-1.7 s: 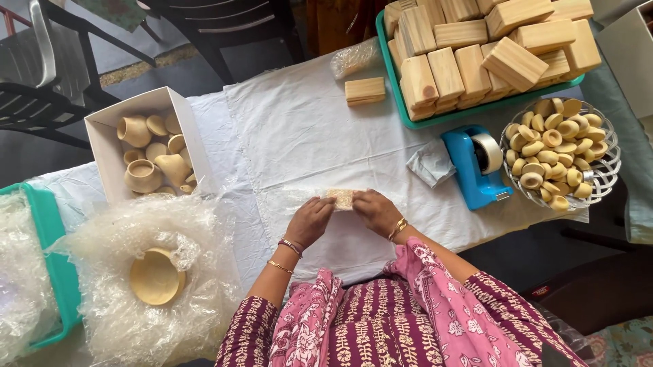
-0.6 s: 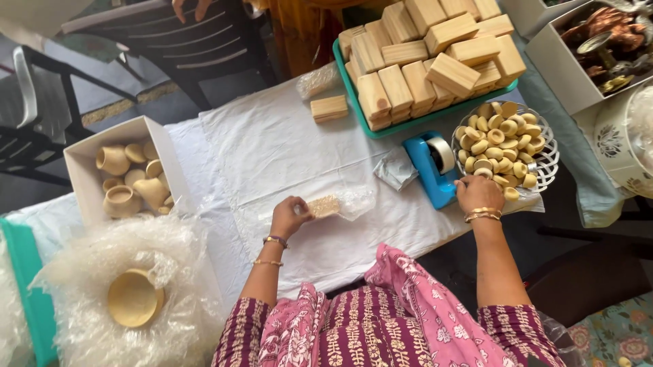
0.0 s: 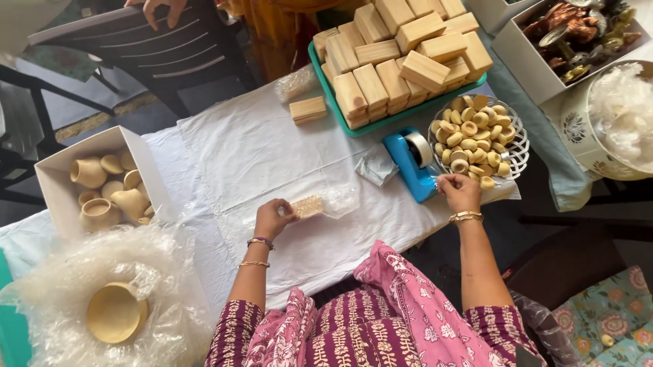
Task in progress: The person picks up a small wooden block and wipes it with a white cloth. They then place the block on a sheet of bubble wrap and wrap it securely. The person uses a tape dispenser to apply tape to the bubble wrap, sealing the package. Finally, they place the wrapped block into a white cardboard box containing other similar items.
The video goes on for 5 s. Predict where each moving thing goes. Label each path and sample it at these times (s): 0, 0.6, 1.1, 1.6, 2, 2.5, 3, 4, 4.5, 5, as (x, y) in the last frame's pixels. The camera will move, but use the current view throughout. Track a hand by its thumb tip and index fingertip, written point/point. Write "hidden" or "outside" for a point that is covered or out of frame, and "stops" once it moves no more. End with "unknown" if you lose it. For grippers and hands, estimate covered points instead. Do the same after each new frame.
right hand: (439, 177)/(439, 179) (441, 188)/(440, 188) (357, 217)/(359, 209) (312, 215)/(309, 213) (308, 212)/(312, 205) (358, 177)/(359, 175) (440, 170)/(447, 164) (450, 176)/(451, 169) (446, 201)/(447, 197) (305, 223)/(304, 217)

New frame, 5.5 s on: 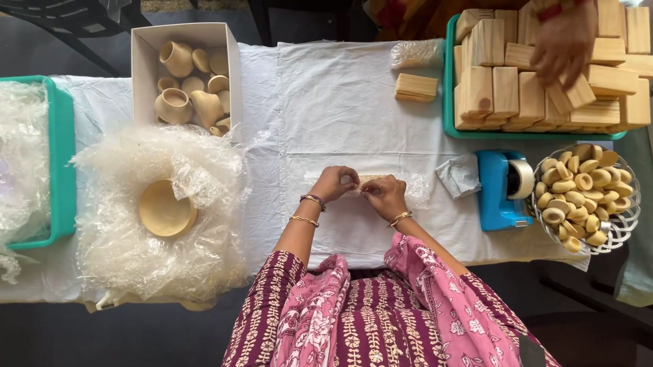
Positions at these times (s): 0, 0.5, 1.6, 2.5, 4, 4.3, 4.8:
left hand: (356, 187)/(356, 183) (358, 180)/(352, 175) (337, 200)/(332, 194) (333, 191)/(322, 183) (369, 198)/(377, 177) (371, 196)/(378, 177) (381, 203)/(386, 184)
right hand: (362, 193)/(363, 189) (360, 189)/(374, 175) (364, 191)/(350, 192) (344, 193)/(354, 184) (388, 185)/(389, 178) (407, 216)/(417, 194) (402, 203)/(400, 200)

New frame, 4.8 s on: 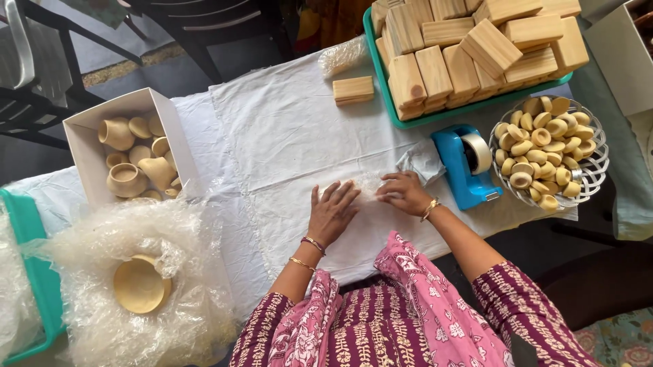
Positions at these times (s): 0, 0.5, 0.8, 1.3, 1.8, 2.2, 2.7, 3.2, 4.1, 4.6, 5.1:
wooden block in bubble wrap: (356, 191) (360, 194) (357, 192) (359, 191) (355, 192) (360, 193) (355, 189) (355, 193) (350, 201) (349, 198) (344, 199)
left hand: (357, 211)/(357, 191) (358, 197)/(356, 186) (359, 198)/(362, 192) (363, 197)/(360, 194) (362, 196)/(350, 179) (363, 193)/(355, 191) (346, 195)/(347, 175) (349, 200)/(343, 198) (342, 190)/(342, 192) (350, 209)/(345, 189) (345, 214)/(342, 192)
right hand: (381, 203)/(379, 200) (379, 192)/(394, 190) (391, 208)/(406, 193) (370, 194)/(368, 179) (370, 190)/(380, 178) (370, 184)/(377, 179) (361, 191)/(358, 183) (361, 192)/(359, 182) (361, 203)/(353, 190) (349, 202)/(348, 193) (345, 208)/(345, 191)

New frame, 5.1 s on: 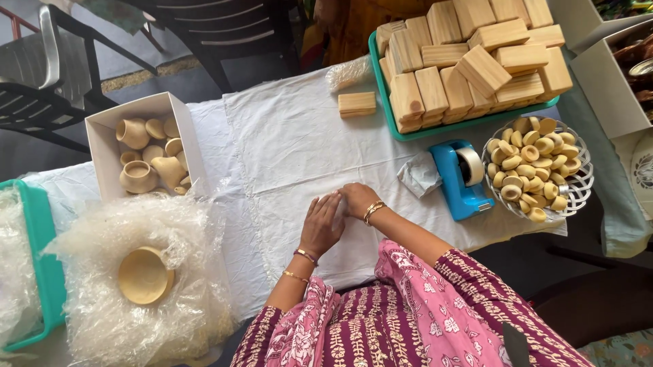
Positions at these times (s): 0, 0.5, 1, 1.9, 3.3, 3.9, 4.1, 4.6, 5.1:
right hand: (340, 214)/(341, 197) (343, 213)/(339, 192) (357, 213)/(343, 175) (483, 191)/(485, 192) (479, 218)/(484, 218) (346, 213)/(345, 211) stops

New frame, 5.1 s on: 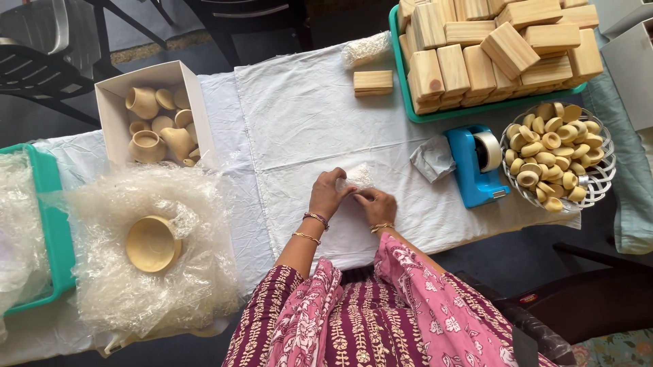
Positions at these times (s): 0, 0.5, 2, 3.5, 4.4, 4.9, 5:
wooden block in bubble wrap: (356, 178) (356, 182) (346, 192) (337, 177) (349, 182) (359, 194) (359, 192)
left hand: (356, 187)/(343, 178) (358, 191)/(345, 173) (344, 203)/(318, 149) (336, 178)/(327, 154) (352, 180)/(338, 151) (350, 187)/(351, 156) (344, 186)/(349, 158)
right hand: (354, 194)/(359, 193) (372, 199)/(385, 192) (497, 187)/(500, 188) (365, 194)/(366, 190) (359, 184)/(363, 184) (371, 196)/(357, 177) (372, 200)/(354, 181)

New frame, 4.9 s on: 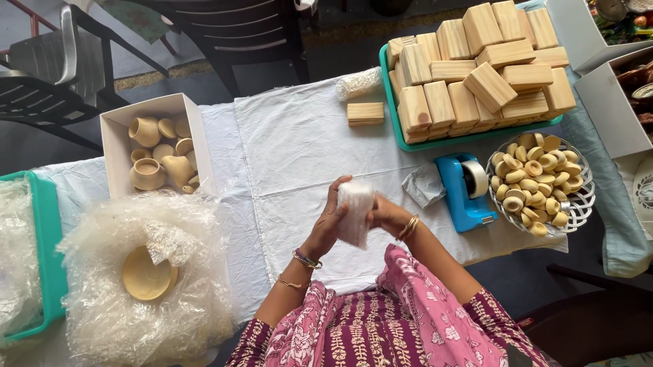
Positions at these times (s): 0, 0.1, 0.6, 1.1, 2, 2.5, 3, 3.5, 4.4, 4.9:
wooden block in bubble wrap: (355, 213) (354, 211) (347, 205) (347, 205) (348, 203) (265, 123) (222, 106) (212, 106) (222, 110) (222, 110)
left hand: (347, 206)/(348, 177) (341, 206)/(346, 179) (339, 217)/(317, 189) (343, 221)/(343, 197) (345, 221)/(341, 184) (309, 206)/(282, 182) (314, 211)/(283, 185) (315, 212)/(284, 185) (407, 122)/(378, 93) (416, 149)/(405, 101)
right hand: (367, 215)/(353, 197) (368, 219)/(350, 201) (358, 216)/(354, 190) (361, 219)/(352, 190) (369, 215)/(364, 190) (292, 140)/(290, 114) (252, 123)/(246, 99) (241, 126)/(237, 102) (426, 199)/(433, 179) (427, 196)/(432, 186)

